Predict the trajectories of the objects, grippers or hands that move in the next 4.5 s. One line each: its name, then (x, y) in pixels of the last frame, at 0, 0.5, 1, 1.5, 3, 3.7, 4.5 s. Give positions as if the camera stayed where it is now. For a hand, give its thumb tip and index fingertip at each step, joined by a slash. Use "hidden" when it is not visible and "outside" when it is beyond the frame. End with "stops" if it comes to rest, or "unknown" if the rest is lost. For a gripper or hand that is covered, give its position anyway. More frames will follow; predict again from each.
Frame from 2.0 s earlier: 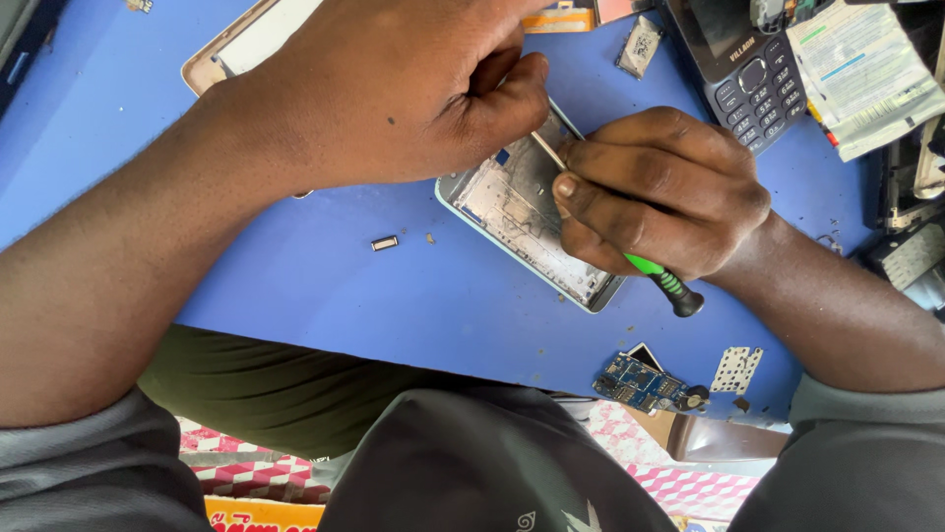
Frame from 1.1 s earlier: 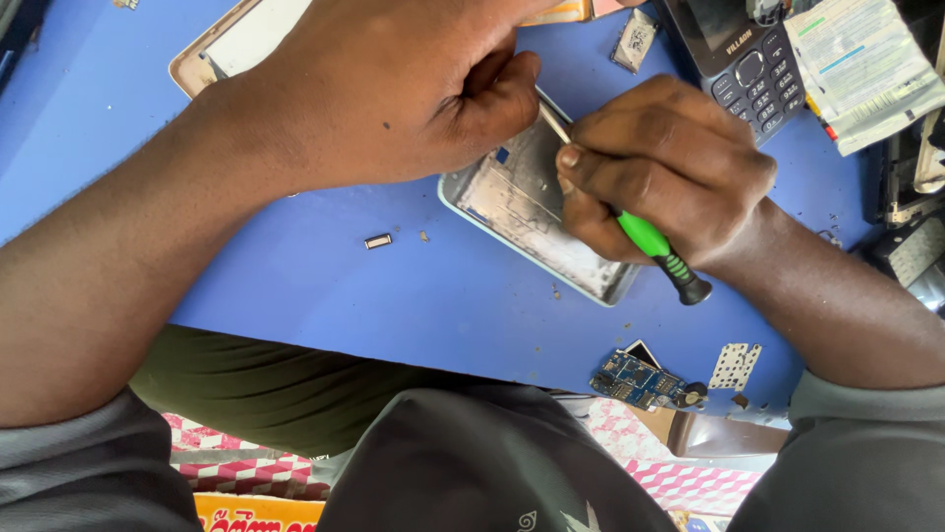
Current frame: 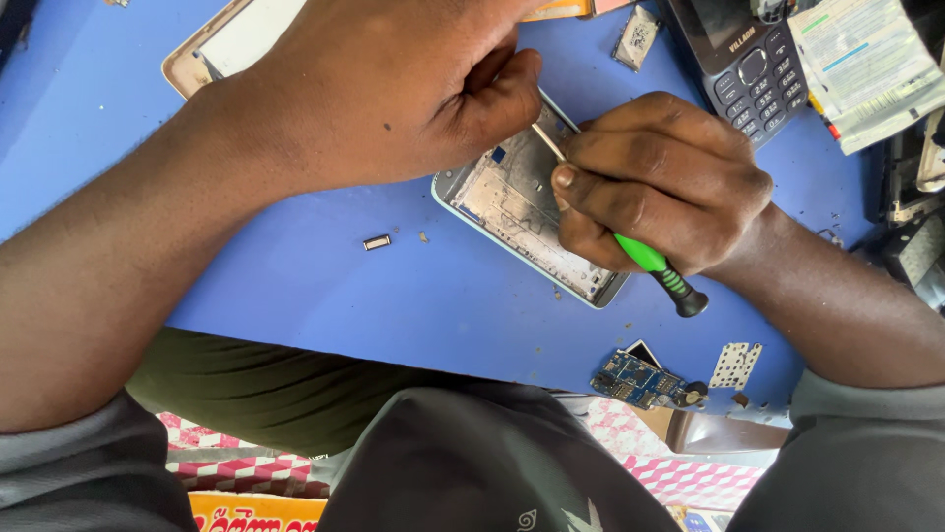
green and black screwdriver: (620, 233) (621, 224) (624, 237) (627, 224) (624, 221) (628, 217) (643, 217)
smartphone chassis with light blue rim: (533, 201) (541, 200) (538, 199) (544, 195) (546, 195) (550, 195) (556, 194)
left hand: (519, 81)/outside (525, 76)/(546, 17) (534, 76)/(576, 3) (533, 69)/(492, 56) (524, 74)/(545, 13) (539, 66)/(527, 39) (533, 72)/(493, 67)
right hand: (558, 172)/(574, 173) (556, 149)/(575, 162) (560, 169)/(580, 173) (557, 147)/(580, 155) (556, 149)/(580, 162) (557, 149)/(577, 154) (577, 141)/(583, 154)

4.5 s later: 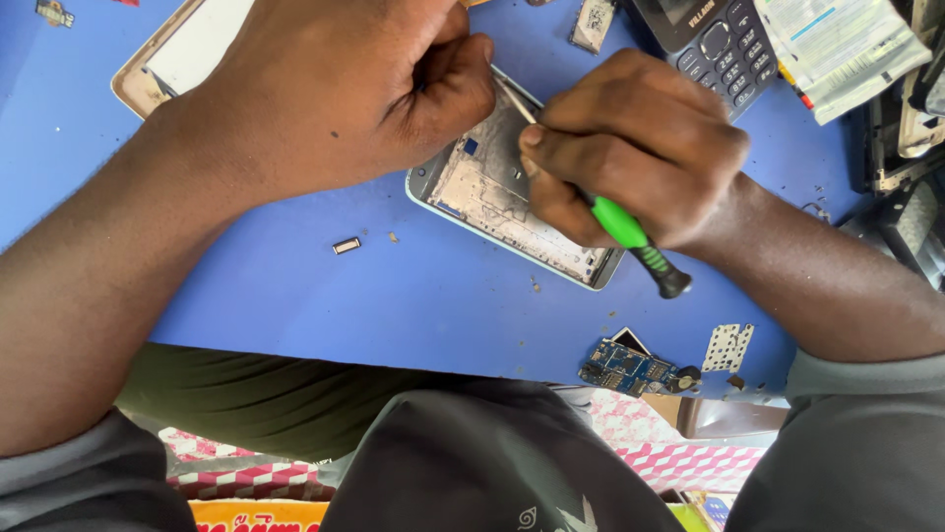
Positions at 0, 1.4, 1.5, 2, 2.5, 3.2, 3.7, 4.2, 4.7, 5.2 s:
green and black screwdriver: (600, 202) (591, 211) (589, 210) (606, 211) (603, 210) (621, 206) (611, 204) (599, 205) (607, 213) (594, 216)
left hand: (480, 61)/(437, 58) (474, 60)/(469, 30) (475, 51)/(483, 9) (469, 62)/(497, 4) (468, 67)/(497, 0) (450, 61)/outside (437, 64)/outside (436, 69)/outside (450, 61)/outside (450, 64)/outside
right hand: (529, 129)/(532, 141) (515, 152)/(534, 151) (513, 156)/(532, 152) (530, 143)/(544, 148) (523, 149)/(547, 154) (544, 165)/(550, 156) (527, 170)/(539, 158) (522, 143)/(543, 153) (521, 171)/(536, 158) (524, 158)/(543, 161)

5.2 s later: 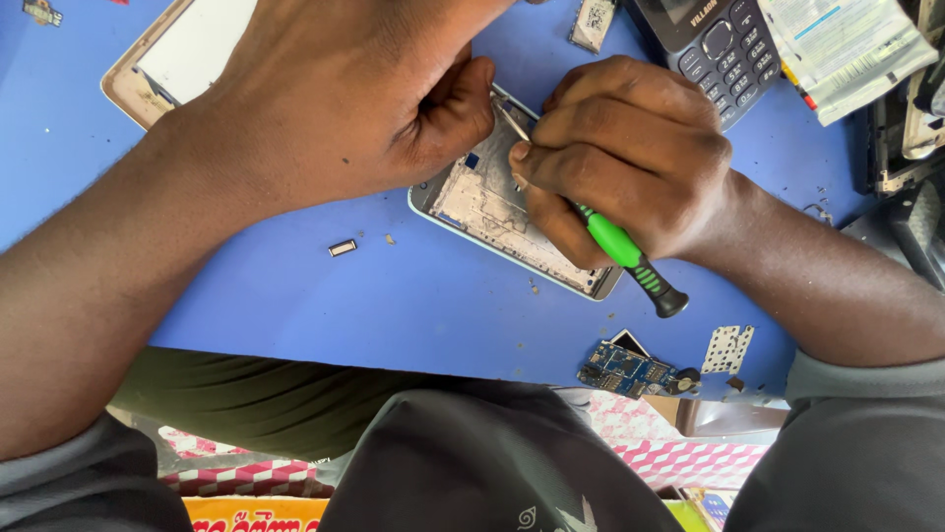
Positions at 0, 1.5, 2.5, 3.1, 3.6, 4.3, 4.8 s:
green and black screwdriver: (594, 219) (600, 215) (611, 216) (612, 221) (610, 224) (606, 229) (612, 213)
left hand: (448, 63)/outside (443, 70)/outside (441, 73)/outside (444, 90)/(564, 1) (433, 87)/outside (446, 74)/outside (429, 80)/outside
right hand: (522, 159)/(541, 162) (518, 149)/(542, 155) (528, 163)/(538, 151) (527, 158)/(552, 168) (526, 156)/(551, 166) (519, 187)/(536, 170) (529, 154)/(542, 150)

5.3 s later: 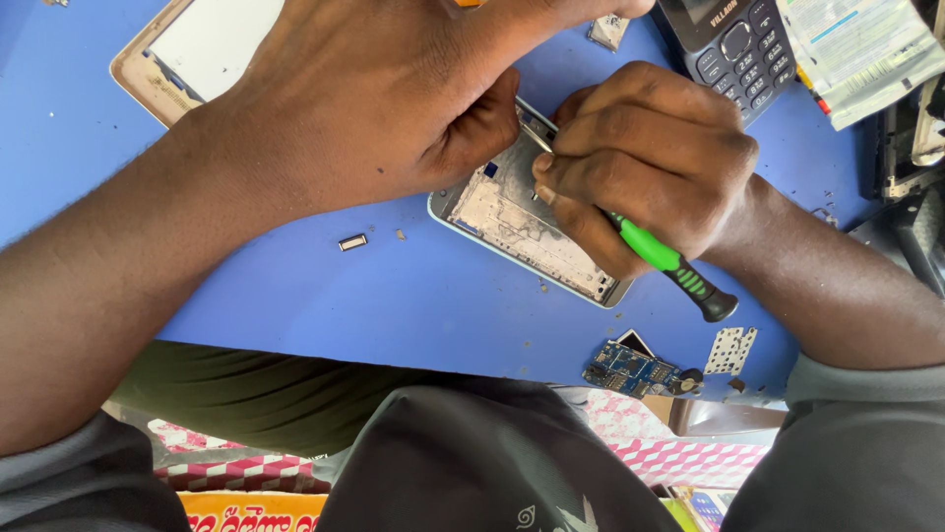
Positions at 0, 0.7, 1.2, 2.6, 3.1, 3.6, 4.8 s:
green and black screwdriver: (626, 226) (623, 221) (624, 216) (633, 212) (643, 210) (646, 212) (660, 196)
left hand: (459, 91)/outside (458, 94)/(589, 3) (455, 94)/(579, 12) (478, 93)/(591, 10) (493, 99)/(593, 13) (475, 104)/(574, 22) (508, 106)/(602, 12)
right hand: (544, 169)/(558, 167) (543, 157)/(558, 166) (542, 161)/(556, 161) (555, 155)/(562, 158) (562, 165)/(572, 163) (553, 167)/(572, 167) (563, 155)/(582, 154)

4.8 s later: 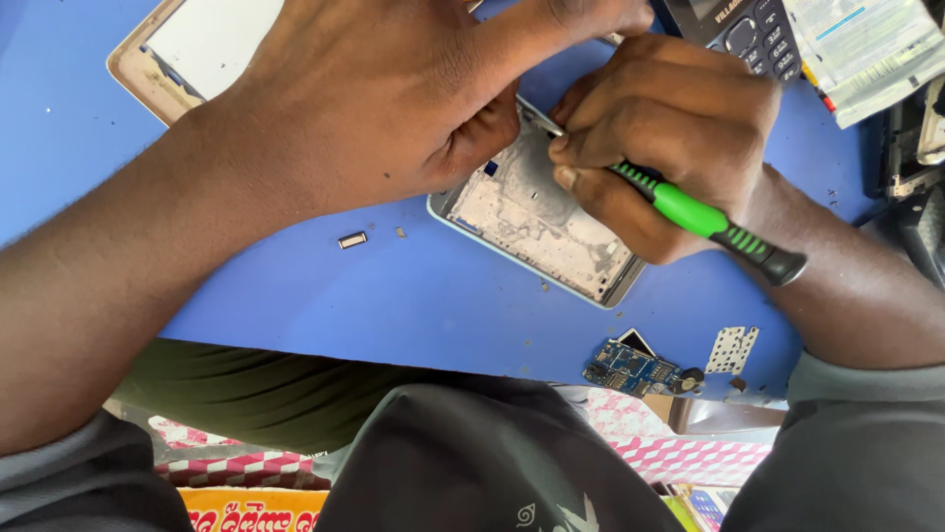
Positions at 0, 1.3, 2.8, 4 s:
green and black screwdriver: (661, 195) (658, 192) (602, 211) (570, 289)
left hand: (510, 105)/(605, 10) (434, 267)/(499, 147) (433, 254)/(610, 16) (465, 246)/(609, 33)
right hand: (565, 154)/(584, 153) (563, 193)/(560, 151) (513, 203)/(518, 189) (499, 259)/(524, 233)

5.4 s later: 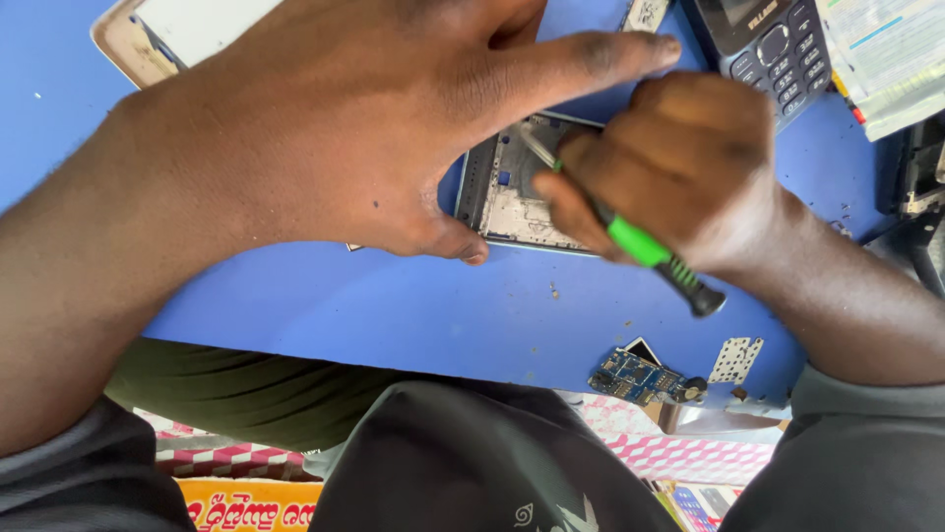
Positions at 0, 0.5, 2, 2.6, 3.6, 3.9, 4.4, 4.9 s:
green and black screwdriver: (616, 226) (627, 258) (641, 245) (622, 270) (632, 256) (645, 241) (647, 231) (646, 243)
left hand: (456, 245)/(646, 43) (467, 235)/(646, 75) (471, 251)/(524, 128) (467, 251)/(512, 133) (467, 250)/(522, 121) (469, 252)/(518, 123) (466, 255)/(526, 117) (469, 252)/(526, 119)
right hand: (543, 170)/(580, 158) (558, 222)/(579, 212) (554, 219)/(572, 211) (538, 249)/(564, 232) (541, 233)/(568, 224) (548, 211)/(583, 208) (547, 202)/(578, 196) (551, 218)/(583, 210)

